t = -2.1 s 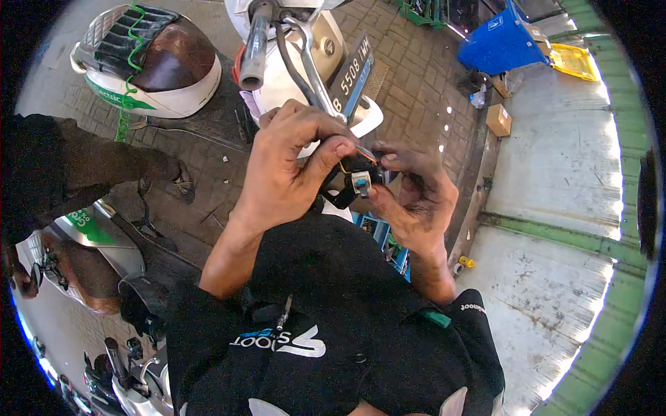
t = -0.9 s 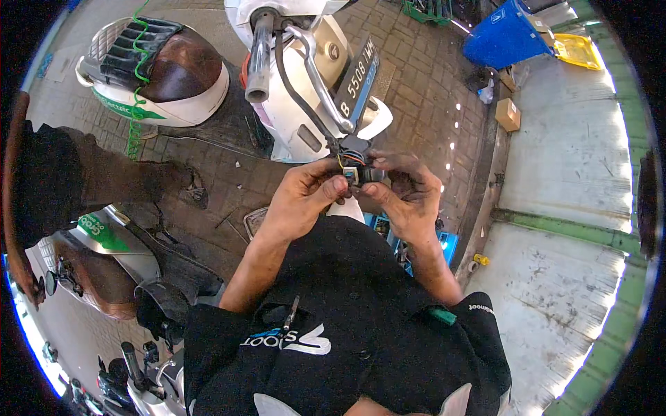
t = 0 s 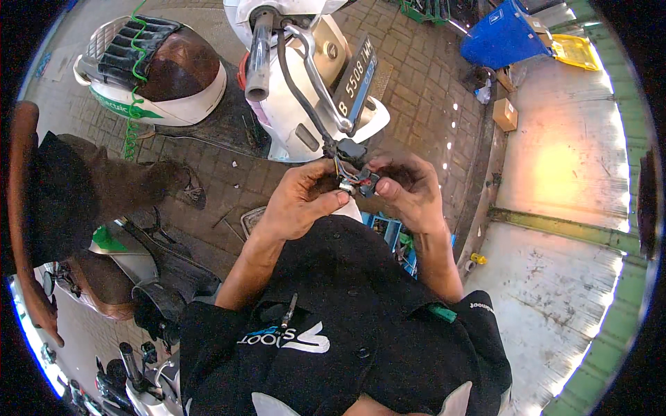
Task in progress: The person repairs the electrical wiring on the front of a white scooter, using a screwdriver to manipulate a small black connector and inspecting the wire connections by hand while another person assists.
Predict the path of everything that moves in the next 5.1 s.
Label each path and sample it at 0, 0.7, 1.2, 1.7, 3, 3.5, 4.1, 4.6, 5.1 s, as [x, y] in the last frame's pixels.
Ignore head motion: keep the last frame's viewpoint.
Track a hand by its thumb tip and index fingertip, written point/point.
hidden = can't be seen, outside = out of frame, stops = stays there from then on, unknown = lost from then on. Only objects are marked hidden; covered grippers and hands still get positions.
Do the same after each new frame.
black wired handlebar switch assembly: [354, 168] [354, 168] [357, 171] [355, 168] [363, 162] [361, 155] [357, 173] stops
small black switch button: [369, 184] [374, 181] [380, 190] [376, 194] [381, 178] [381, 161] [384, 164] [382, 149] [375, 164]
left hand: [348, 196]/[356, 173] [352, 198]/[358, 174] [347, 202]/[353, 175] [338, 203]/[355, 169] [363, 158]/[356, 185] [361, 167]/[341, 166] [366, 164]/[363, 138] [360, 139]/[356, 134] [358, 162]/[354, 139]
right hand: [376, 189]/[372, 165] [371, 195]/[369, 168] [400, 189]/[375, 164] [396, 204]/[381, 168] [373, 200]/[379, 155] [382, 175]/[382, 138] [386, 180]/[380, 141] [382, 152]/[372, 144] [379, 182]/[374, 146]

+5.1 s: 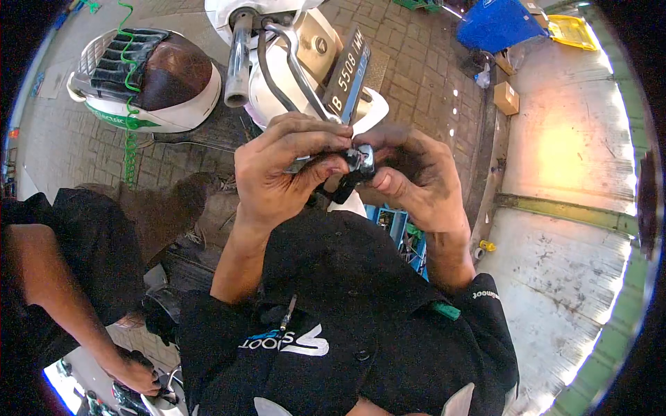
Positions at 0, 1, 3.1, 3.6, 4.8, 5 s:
black wired handlebar switch assembly: [343, 171] [325, 178] [230, 164] [234, 169] [244, 169] [236, 170]
small black switch button: [363, 160] [342, 178] [214, 152] [217, 159] [225, 153] [218, 154]
left hand: [346, 160]/[339, 135] [335, 192]/[340, 148] [202, 169]/[218, 137] [204, 166]/[223, 133] [212, 172]/[238, 140] [209, 174]/[234, 143]
right hand: [368, 180]/[362, 141] [347, 198]/[347, 163] [257, 194]/[233, 164] [256, 195]/[233, 166] [269, 194]/[247, 164] [268, 193]/[249, 170]

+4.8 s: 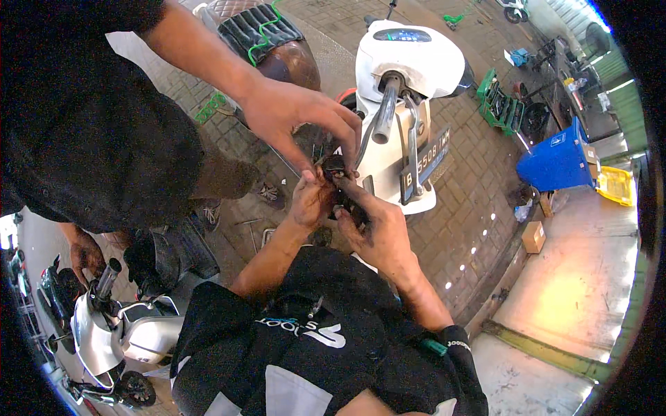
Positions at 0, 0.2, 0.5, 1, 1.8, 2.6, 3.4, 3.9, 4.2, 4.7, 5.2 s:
black wired handlebar switch assembly: [339, 185] [334, 182] [326, 175] [318, 175] [318, 176] [375, 220] [398, 230] [403, 231] stops
small black switch button: [333, 165] [329, 163] [313, 153] [297, 153] [298, 152] [387, 230] [408, 236] stops
left hand: [312, 171]/[342, 162] [309, 171]/[339, 162] [295, 160]/[327, 153] [275, 156]/[317, 146] [280, 160]/[311, 149] [372, 238]/[385, 206] [394, 241]/[421, 213] [397, 243]/[416, 219] stops
right hand: [349, 214]/[348, 183] [351, 212]/[349, 187] [364, 218]/[365, 200] [382, 221]/[382, 208] [400, 231]/[400, 226] [389, 240]/[393, 223] [403, 248]/[417, 232] [406, 247]/[419, 236] [408, 244]/[417, 232] [405, 248]/[418, 239] [404, 246]/[417, 238]

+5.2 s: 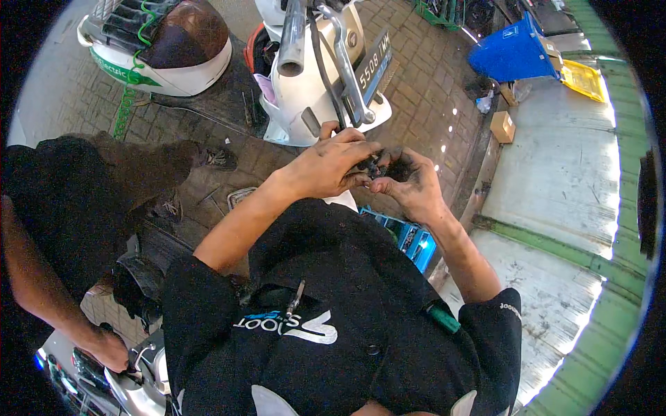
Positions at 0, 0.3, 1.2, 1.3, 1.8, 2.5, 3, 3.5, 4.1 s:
black wired handlebar switch assembly: [365, 166] [365, 167] [385, 182] [385, 182] [383, 184] [369, 176] [349, 179] [345, 179] [338, 178]
small black switch button: [376, 172] [374, 172] [404, 172] [404, 172] [402, 169] [432, 182] [450, 192] [447, 222] [458, 206]
left hand: [360, 182]/[377, 146] [360, 183]/[376, 148] [393, 182]/[410, 147] [390, 182]/[408, 146] [388, 177]/[404, 142] [399, 159]/[406, 140] [399, 164]/[404, 151] [395, 172]/[396, 155] [386, 173]/[385, 155]
right hand: [369, 185]/[382, 170] [368, 187]/[381, 170] [400, 186]/[410, 169] [398, 185]/[408, 169] [398, 183]/[409, 165] [413, 198]/[438, 179] [436, 204]/[455, 200] [441, 244]/[460, 213] [458, 243]/[468, 203]

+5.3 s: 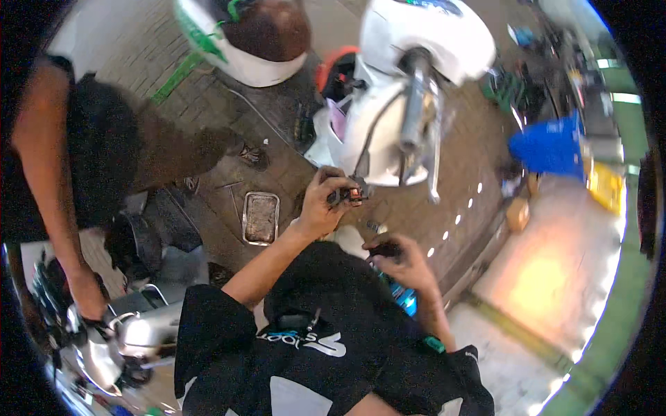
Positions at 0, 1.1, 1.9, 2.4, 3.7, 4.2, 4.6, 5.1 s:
black wired handlebar switch assembly: [352, 193] [415, 105] [331, 108] [325, 136] [336, 138] [339, 140] [336, 139] [336, 133]
left hand: [355, 202]/[350, 184] [299, 296]/[292, 295] [285, 306]/[284, 305] [276, 302]/[272, 300] [286, 311]/[280, 310] [284, 307]/[279, 306] [288, 311]/[282, 309] [304, 324]/[302, 325]
right hand: [374, 259]/[373, 247] [306, 128]/[309, 133] [324, 115]/[321, 118] [324, 153]/[314, 156] [335, 160]/[328, 157] [341, 157]/[333, 154] [337, 155]/[330, 153] [318, 182]/[310, 183]

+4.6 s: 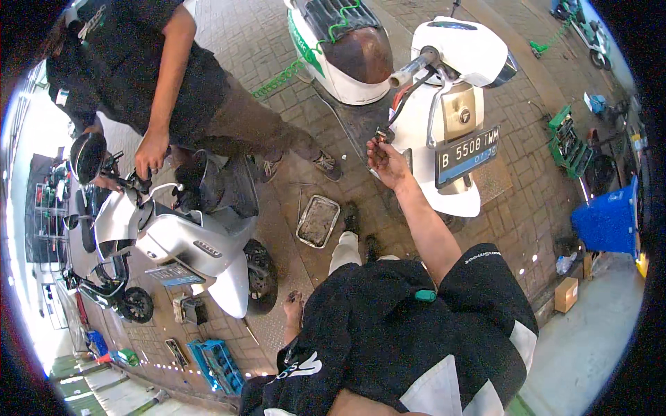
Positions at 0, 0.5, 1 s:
left hand: [302, 294]/[298, 292] [311, 318]/[309, 320] [276, 379]/[276, 380]
right hand: [381, 145]/[376, 143] [367, 175]/[360, 175] [196, 293]/[187, 285]

